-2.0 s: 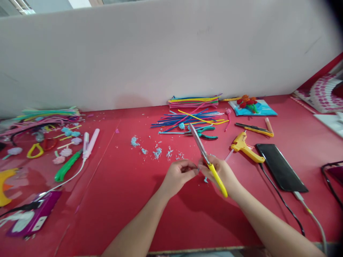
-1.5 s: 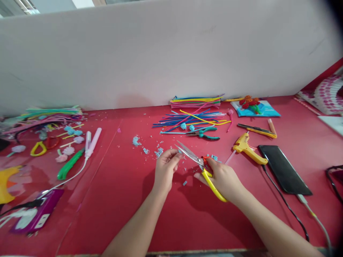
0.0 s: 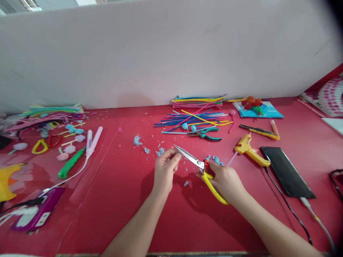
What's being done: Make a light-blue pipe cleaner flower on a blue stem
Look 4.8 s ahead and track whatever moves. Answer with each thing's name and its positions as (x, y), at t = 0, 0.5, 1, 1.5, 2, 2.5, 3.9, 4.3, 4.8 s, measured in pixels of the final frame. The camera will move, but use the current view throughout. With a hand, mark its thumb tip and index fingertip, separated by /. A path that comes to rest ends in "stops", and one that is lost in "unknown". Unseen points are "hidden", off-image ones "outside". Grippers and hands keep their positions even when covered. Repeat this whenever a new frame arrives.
yellow and red scissors: (203, 168) (209, 165) (218, 156) (225, 150) (218, 156) (203, 157) (207, 167) (200, 167) (201, 169)
short light-blue pipe cleaner piece: (178, 151) (198, 167) hidden hidden hidden hidden hidden hidden hidden
short light-blue pipe cleaner piece: hidden hidden hidden hidden hidden (196, 166) (197, 166) (178, 152) (176, 150)
left hand: (181, 154)/(181, 155) (198, 168)/(199, 171) (191, 163)/(191, 169) (185, 170)/(186, 169) (191, 178)/(193, 180) (196, 167)/(192, 161) (197, 167)/(196, 170) (180, 154)/(179, 157) (179, 153)/(178, 156)
right hand: (202, 172)/(211, 176) (203, 168)/(206, 171) (216, 164)/(220, 168) (222, 155)/(224, 160) (215, 160)/(219, 165) (200, 166)/(201, 169) (201, 170)/(208, 172) (199, 173)/(205, 170) (199, 173)/(206, 173)

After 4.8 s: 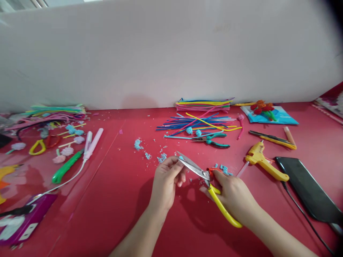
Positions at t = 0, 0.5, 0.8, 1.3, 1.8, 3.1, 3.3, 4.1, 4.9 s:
yellow and red scissors: (208, 180) (208, 180) (208, 180) (209, 179) (217, 180) (213, 175) (207, 178) stops
short light-blue pipe cleaner piece: (181, 158) (182, 159) (182, 159) (181, 159) (197, 169) (189, 163) (184, 159) stops
left hand: (185, 162)/(182, 165) (185, 162)/(183, 165) (184, 163)/(183, 166) (184, 162)/(183, 166) (198, 171)/(198, 176) (191, 166)/(190, 167) (186, 163)/(185, 166) stops
right hand: (206, 185)/(214, 185) (205, 186)/(216, 188) (205, 186)/(217, 189) (206, 185)/(220, 189) (208, 180)/(215, 184) (208, 183)/(218, 183) (204, 186)/(213, 184) (202, 186)/(214, 187) (204, 185)/(217, 188)

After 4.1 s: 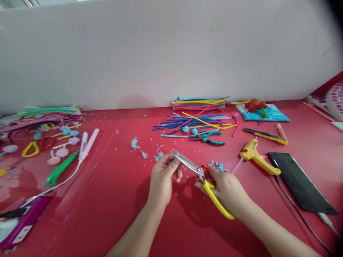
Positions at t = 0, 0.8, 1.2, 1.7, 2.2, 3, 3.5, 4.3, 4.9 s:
yellow and red scissors: (203, 176) (203, 175) (206, 172) (220, 166) (215, 173) (201, 174) (201, 174) (202, 174) (221, 165)
short light-blue pipe cleaner piece: (177, 156) (177, 156) (182, 159) (204, 181) (201, 175) (177, 157) (177, 157) (178, 157) (203, 177)
left hand: (180, 159)/(179, 162) (179, 159)/(179, 162) (183, 161)/(183, 162) (204, 181)/(203, 188) (201, 177)/(200, 179) (180, 161)/(179, 163) (180, 160)/(179, 162) (180, 160)/(180, 161) (203, 178)/(203, 183)
right hand: (198, 182)/(209, 183) (199, 182)/(212, 184) (202, 179)/(211, 179) (206, 177)/(209, 183) (204, 178)/(210, 181) (200, 180)/(208, 179) (199, 181)/(209, 182) (203, 180)/(212, 182) (206, 173)/(208, 179)

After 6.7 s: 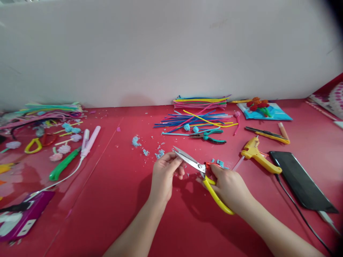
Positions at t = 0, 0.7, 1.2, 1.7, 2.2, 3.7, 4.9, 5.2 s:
yellow and red scissors: (204, 172) (207, 168) (215, 170) (226, 164) (204, 178) (210, 170) (205, 176) (205, 176)
short light-blue pipe cleaner piece: (178, 155) (180, 155) (203, 177) (202, 172) (180, 154) (183, 155) (179, 152) (179, 152)
left hand: (183, 157)/(183, 159) (183, 157)/(181, 158) (203, 179)/(205, 183) (203, 173)/(201, 176) (180, 156)/(180, 157) (184, 158)/(186, 160) (181, 157)/(182, 158) unknown
right hand: (202, 177)/(213, 179) (205, 173)/(214, 174) (206, 175)/(207, 177) (210, 169)/(215, 176) (198, 183)/(212, 187) (199, 180)/(214, 185) (197, 186)/(213, 189) (197, 185)/(213, 188)

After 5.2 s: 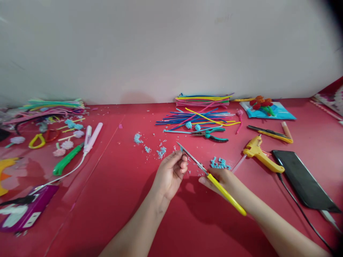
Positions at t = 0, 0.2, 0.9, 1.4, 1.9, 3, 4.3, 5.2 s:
yellow and red scissors: (207, 173) (207, 174) (222, 161) (229, 155) (222, 155) (233, 148) (202, 148) (202, 148)
short light-blue pipe cleaner piece: (181, 149) (181, 149) (207, 173) hidden hidden hidden hidden hidden
long yellow pipe cleaner: (212, 121) (212, 121) (212, 121) (212, 121) (212, 121) (212, 121) (212, 121) (207, 114)
right hand: (199, 182)/(215, 185) (198, 182)/(215, 186) (210, 170)/(214, 178) (218, 166)/(221, 171) (223, 161)/(227, 165) (240, 155)/(242, 153) (189, 121)/(189, 117) (189, 113)/(186, 112)

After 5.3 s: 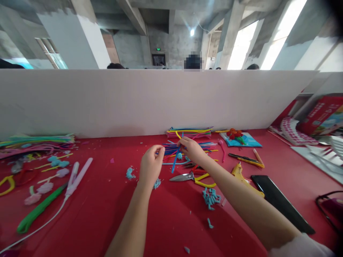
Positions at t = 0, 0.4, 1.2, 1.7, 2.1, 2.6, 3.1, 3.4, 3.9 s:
long blue pipe cleaner: (177, 152) (200, 139) (221, 148) (239, 159) (249, 189) (236, 185) (237, 187) (251, 182) (239, 213)
long yellow pipe cleaner: (195, 146) (197, 152) (199, 160) stops
left hand: (165, 150)/(165, 151) (175, 152)/(178, 157) (183, 169)/(184, 168) (199, 178)/(195, 183) (198, 178)/(196, 181) (209, 183)/(204, 182) (208, 177)/(205, 173) (205, 175)/(203, 174) (201, 166)/(193, 171)
right hand: (182, 148)/(177, 147) (197, 138)/(191, 137) (214, 152)/(210, 153) (209, 174)/(208, 176) (212, 179)/(205, 181) (217, 176)/(212, 178) (215, 171)/(209, 174) (216, 172)/(208, 175) (208, 171)/(202, 168)

